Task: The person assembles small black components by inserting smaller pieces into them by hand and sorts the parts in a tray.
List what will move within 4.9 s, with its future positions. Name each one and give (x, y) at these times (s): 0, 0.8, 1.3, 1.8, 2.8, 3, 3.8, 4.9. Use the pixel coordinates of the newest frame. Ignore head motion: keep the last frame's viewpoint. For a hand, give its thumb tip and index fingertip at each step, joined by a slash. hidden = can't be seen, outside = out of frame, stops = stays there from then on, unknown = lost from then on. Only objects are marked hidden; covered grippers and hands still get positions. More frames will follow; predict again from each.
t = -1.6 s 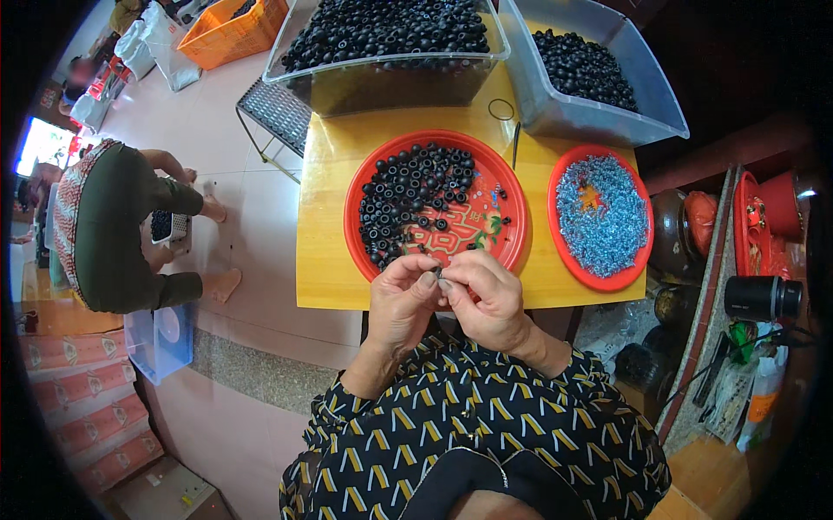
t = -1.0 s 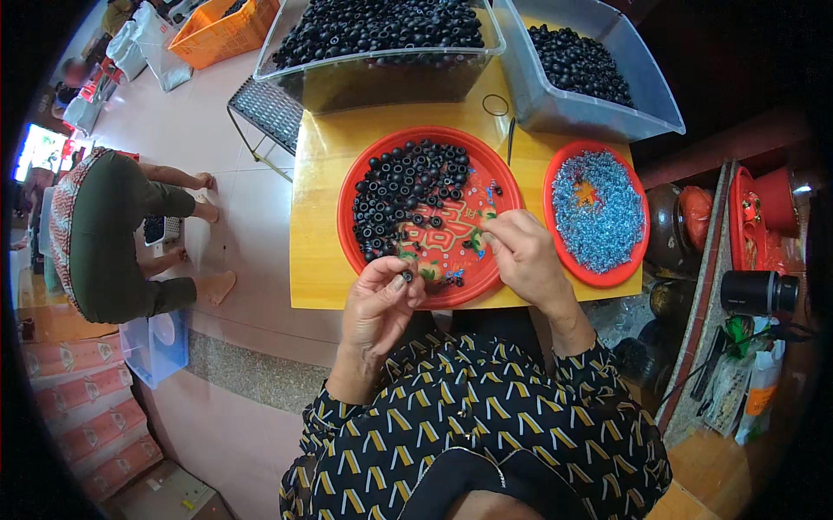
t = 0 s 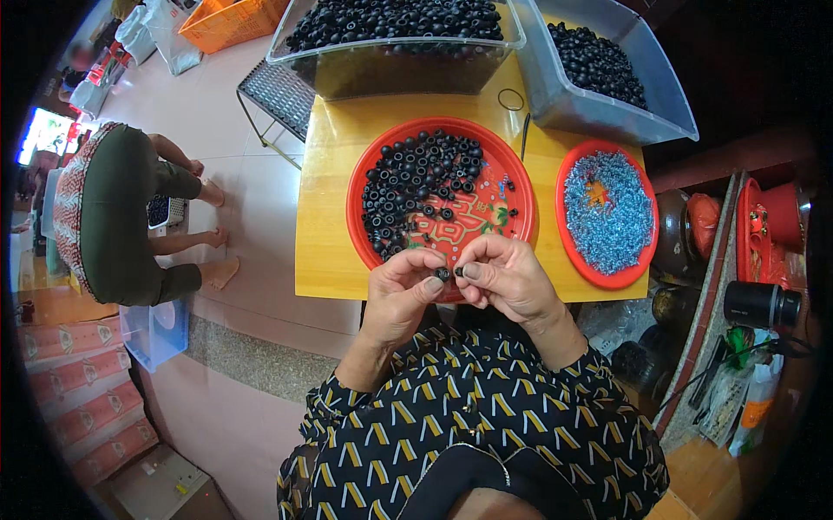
black round plastic shell: (442, 273) (450, 283) (460, 293) (563, 165) (478, 287) (475, 286) (597, 144) hidden
left hand: (439, 283)/(438, 262) (450, 291)/(452, 277) (464, 302)/(461, 288) (442, 277)/(439, 253) (487, 295)/(483, 273) (484, 293)/(482, 276) (449, 274)/(445, 255) (457, 223)/(461, 207)
right hand: (468, 268)/(464, 264) (463, 269)/(451, 276) (476, 283)/(461, 295) (582, 159)/(554, 167) (494, 276)/(476, 292) (487, 277)/(475, 295) (618, 140)/(587, 143) (502, 201)/(502, 194)

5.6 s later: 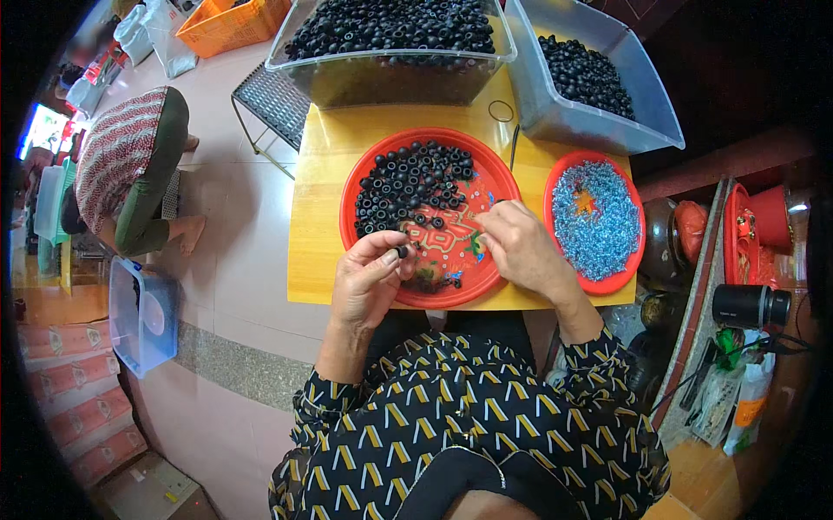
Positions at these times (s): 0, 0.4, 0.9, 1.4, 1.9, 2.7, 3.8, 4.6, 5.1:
black round plastic shell: (402, 251) (400, 260) (424, 277) (406, 279) (397, 270) (424, 281) (442, 276) hidden hidden
left hand: (393, 255)/(401, 239) (393, 268)/(397, 249) (426, 292)/(419, 273) (406, 285)/(406, 271) (390, 276)/(392, 257) (424, 290)/(421, 267) (430, 303)/(429, 285) (365, 274)/(357, 259) (359, 276)/(356, 268)
right hand: (492, 237)/(484, 222) (476, 247)/(471, 241) (438, 288)/(435, 282) (452, 252)/(455, 244) (433, 245)/(433, 237) (443, 280)/(441, 273) (460, 268)/(446, 269) (495, 202)/(497, 192) (461, 209)/(466, 194)

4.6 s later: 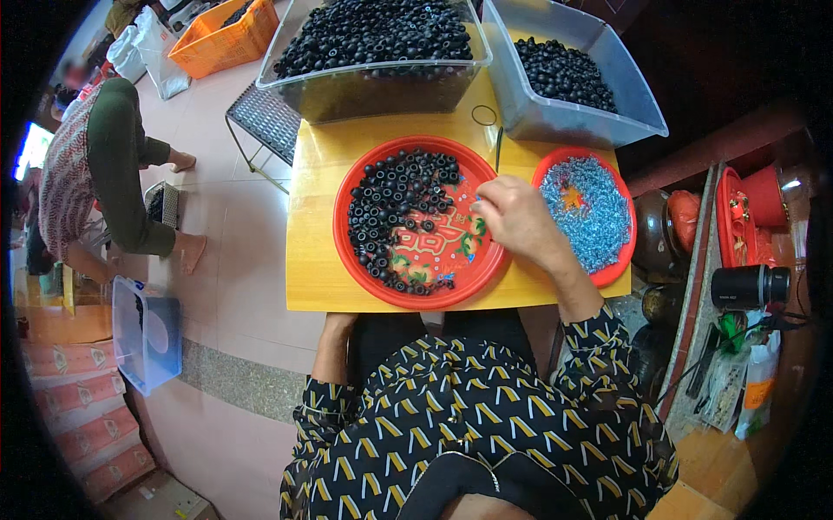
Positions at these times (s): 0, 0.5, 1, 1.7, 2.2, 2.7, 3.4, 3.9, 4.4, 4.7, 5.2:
black round plastic shell: hidden hidden (452, 242) (447, 244) (443, 250) (423, 273) (431, 283) (415, 277) (397, 271) (406, 273) (410, 274)
small black insert: hidden hidden hidden hidden hidden hidden (458, 242) (458, 242) (446, 257) (439, 265) (440, 261)
tiny translucent blue insert: hidden hidden hidden hidden (464, 267) (433, 277) hidden hidden hidden hidden hidden
left hand: (364, 281)/(355, 267) (358, 283)/(355, 276) (352, 289)/(352, 280) (430, 271)/(434, 251) (441, 257)/(442, 244) (413, 275)/(424, 259) (424, 286)/(436, 275) (408, 282)/(416, 270) (387, 277)/(395, 263) (396, 279)/(405, 261) (402, 281)/(409, 261)
right hand: (483, 203)/(486, 193) (452, 212)/(456, 197) (459, 245)/(454, 232) (462, 273)/(454, 267) (471, 270)/(473, 263) (445, 278)/(443, 273) (438, 288)/(448, 278) (471, 235)/(472, 226) (467, 249)/(461, 241) (444, 265)/(438, 255) (448, 259)/(438, 254)

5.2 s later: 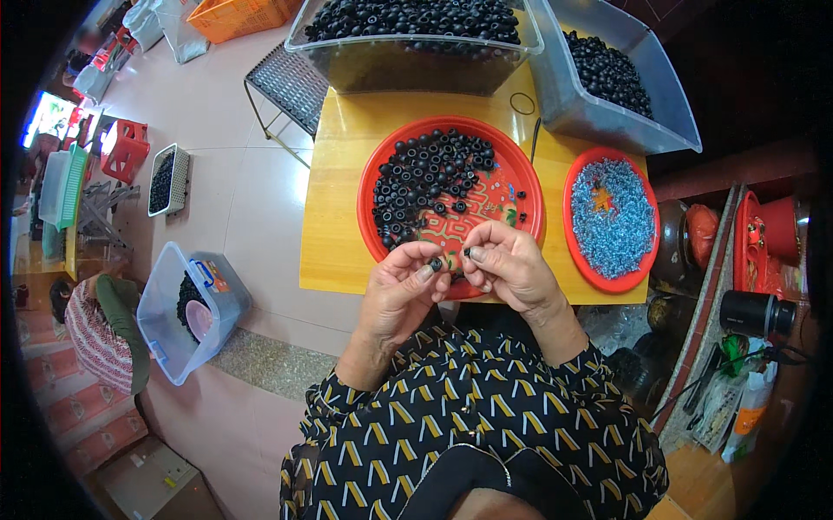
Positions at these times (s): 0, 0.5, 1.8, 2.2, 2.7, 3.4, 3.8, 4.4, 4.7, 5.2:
black round plastic shell: (436, 264) (438, 272) (456, 308) (455, 299) (449, 295) (514, 222) hidden hidden hidden hidden
small black insert: (467, 252) (456, 270) hidden hidden hidden hidden hidden hidden hidden hidden
left hand: (427, 270)/(435, 249) (432, 280)/(437, 257) (458, 316)/(460, 300) (453, 306)/(457, 293) (450, 301)/(450, 283) (450, 290)/(447, 263) (430, 245)/(439, 224) (450, 202)/(455, 190) (453, 247)/(456, 227) (449, 269)/(464, 247)
right hand: (476, 251)/(465, 244) (465, 273)/(461, 257) (470, 307)/(457, 301) (462, 297)/(453, 293) (462, 294)/(438, 288) (519, 232)/(504, 216) (570, 159)/(569, 137) (490, 224)/(489, 220) (486, 234)/(484, 231) (467, 266)/(448, 253)

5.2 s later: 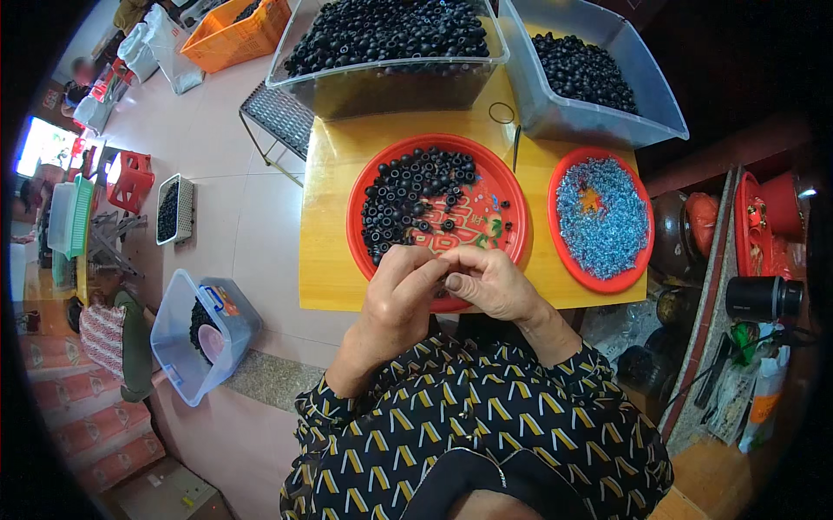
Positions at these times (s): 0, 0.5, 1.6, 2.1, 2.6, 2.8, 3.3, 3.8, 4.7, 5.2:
black round plastic shell: (441, 262) (443, 277) (428, 275) (432, 286) (415, 282) (415, 282) (421, 284) (431, 286) (441, 301) (443, 302)
small black insert: hidden hidden (446, 239) (446, 239) (448, 253) (448, 259) (450, 274) (450, 280) hidden hidden
left hand: (433, 283)/(444, 261) (440, 286)/(444, 268) (423, 281)/(426, 264) (434, 291)/(436, 275) (406, 289)/(416, 268) (406, 291)/(413, 270) (416, 294)/(420, 273) (430, 298)/(431, 276) (442, 308)/(443, 297) (451, 310)/(451, 297)
right hand: (449, 279)/(433, 267) (450, 281)/(454, 287) (450, 263)/(442, 261) (443, 275)/(443, 269) (457, 248)/(454, 235) (457, 250)/(456, 242) (456, 268)/(451, 266) (458, 277)/(454, 272) (449, 297)/(442, 300) (453, 297)/(445, 303)

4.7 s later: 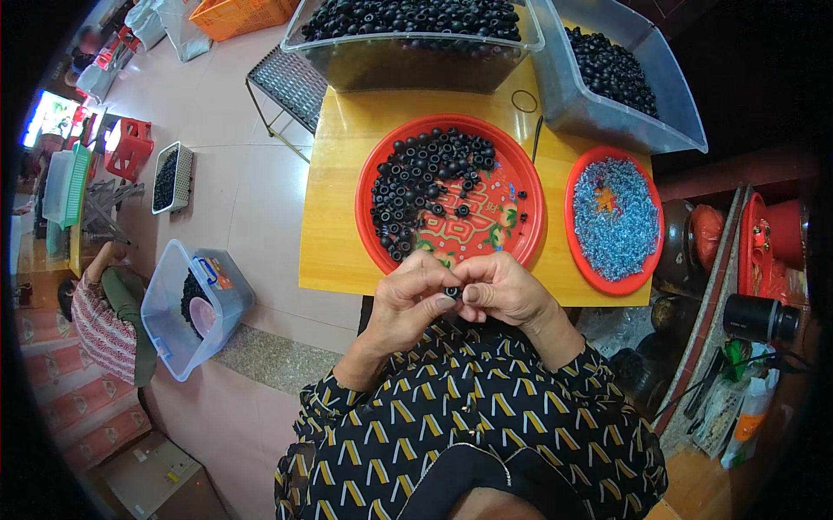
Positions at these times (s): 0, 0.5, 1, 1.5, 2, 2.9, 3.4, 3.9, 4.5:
left hand: (452, 298)/(454, 287) (462, 301)/(463, 288) (433, 275)/(429, 253) (426, 269)/(423, 252) (391, 264)/(386, 253) (369, 247)/(366, 237) (370, 248)/(367, 238) (389, 263)/(387, 253) (385, 260)/(384, 251)
right hand: (462, 288)/(452, 290) (466, 288)/(456, 293) (633, 120)/(614, 115) (459, 226)/(463, 215) (445, 220)/(451, 211) (627, 82)/(635, 80) (492, 221)/(493, 204) (428, 277)/(434, 266) (448, 255)/(446, 243)

